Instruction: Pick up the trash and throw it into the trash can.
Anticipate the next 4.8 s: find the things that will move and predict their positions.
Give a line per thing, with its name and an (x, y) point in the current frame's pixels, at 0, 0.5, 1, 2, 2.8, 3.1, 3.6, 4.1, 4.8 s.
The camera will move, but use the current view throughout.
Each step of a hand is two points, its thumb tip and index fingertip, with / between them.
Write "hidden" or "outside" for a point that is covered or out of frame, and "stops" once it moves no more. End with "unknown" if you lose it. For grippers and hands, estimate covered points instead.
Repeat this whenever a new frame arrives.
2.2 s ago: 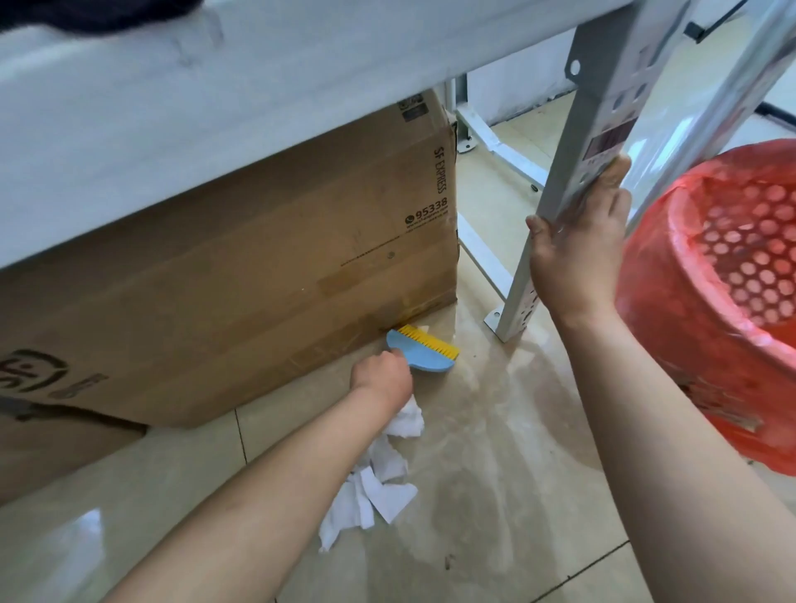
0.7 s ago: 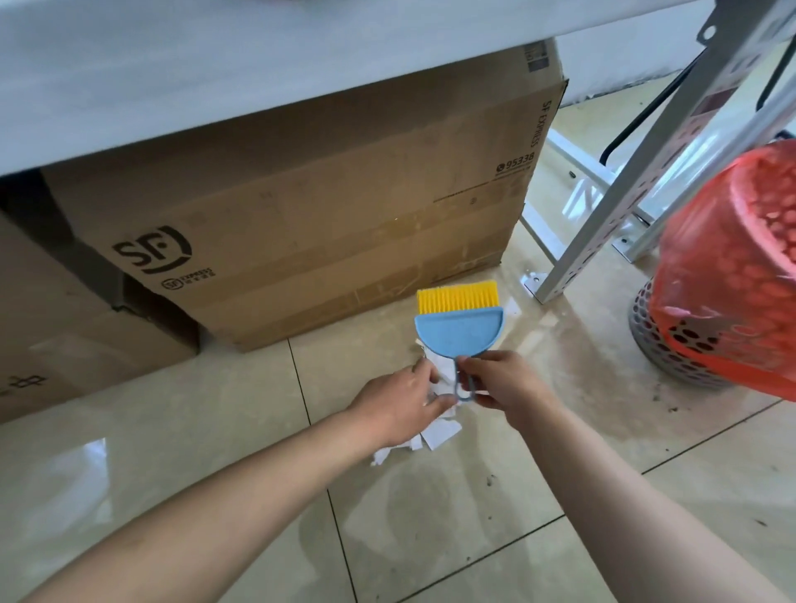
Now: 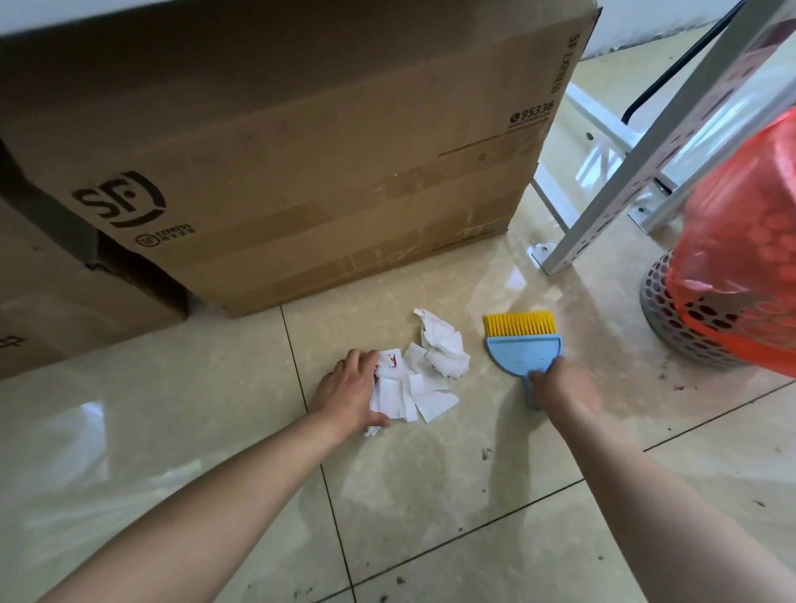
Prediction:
bunch of white paper scraps: (419, 373) (410, 373) (410, 375) (403, 374) (413, 383) (418, 355) (687, 218) outside (784, 277)
left hand: (391, 421)/(378, 357) (404, 395)/(389, 352) (367, 379)/(368, 346) (400, 375)/(387, 342) (406, 372)/(394, 355) (412, 344)/(405, 332) (765, 167)/(743, 154) outside (568, 307)/(575, 295)
right hand: (536, 371)/(548, 378) (421, 401)/(423, 345) (422, 397)/(436, 319) (407, 387)/(404, 369) (420, 384)/(426, 358) (425, 354)/(430, 352) (778, 185)/outside outside (641, 321)/(630, 306)

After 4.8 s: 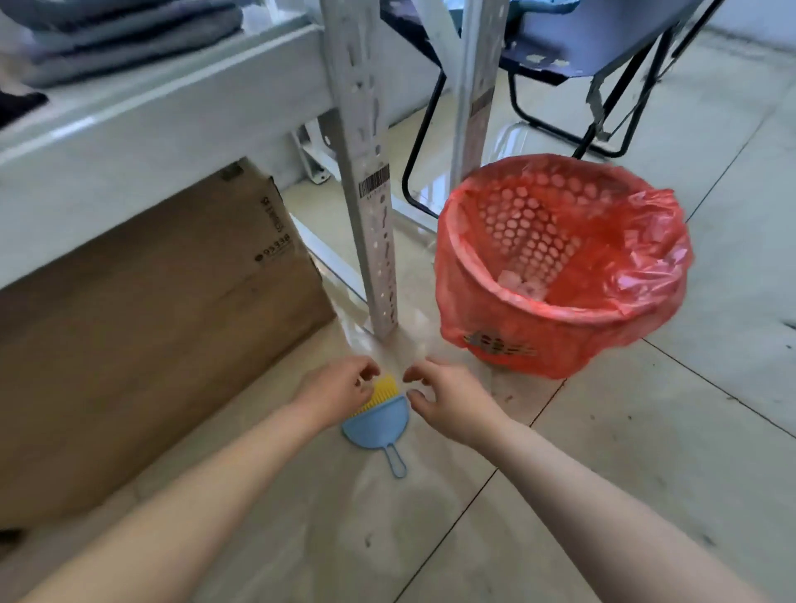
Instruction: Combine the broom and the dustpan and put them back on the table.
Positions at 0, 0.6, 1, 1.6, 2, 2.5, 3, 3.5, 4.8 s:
small blue hand broom with yellow bristles: (377, 418) (377, 430) (379, 442) (361, 413) (466, 220) outside outside outside (534, 6)
small light blue dustpan: (532, 5) (532, 5) (532, 5) (532, 5) (532, 5) (532, 5) outside (542, 8) (542, 12)
left hand: (371, 387)/(378, 371) (369, 442)/(347, 408) (357, 427)/(347, 418) (320, 398)/(326, 395) (346, 325)/(351, 330) (598, 12)/outside outside (616, 51)/(612, 11) (604, 15)/(610, 33)
right hand: (409, 390)/(403, 376) (384, 461)/(397, 430) (397, 466)/(408, 430) (384, 453)/(385, 468) (508, 267)/(515, 315) outside outside outside (588, 20)/(586, 33)

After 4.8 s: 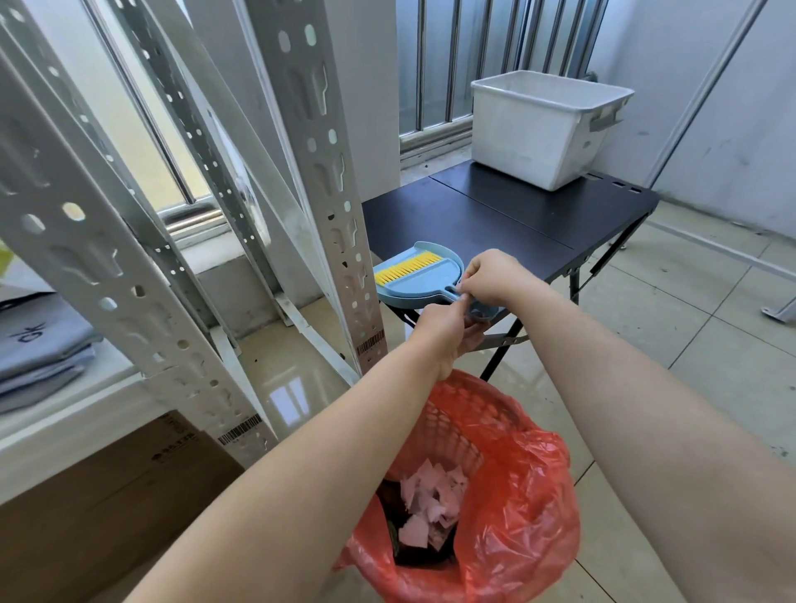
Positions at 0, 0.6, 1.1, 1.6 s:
small blue hand broom with yellow bristles: (417, 274) (415, 273) (413, 268) (406, 261)
small light blue dustpan: (420, 281) (421, 278) (418, 273) (411, 266)
left hand: (464, 297)/(476, 306) (454, 308)/(462, 316) (442, 329)/(440, 311) (367, 431)/(359, 398)
right hand: (462, 289)/(466, 293) (457, 297)/(468, 314) (440, 311)/(462, 307) (505, 397)/(517, 372)

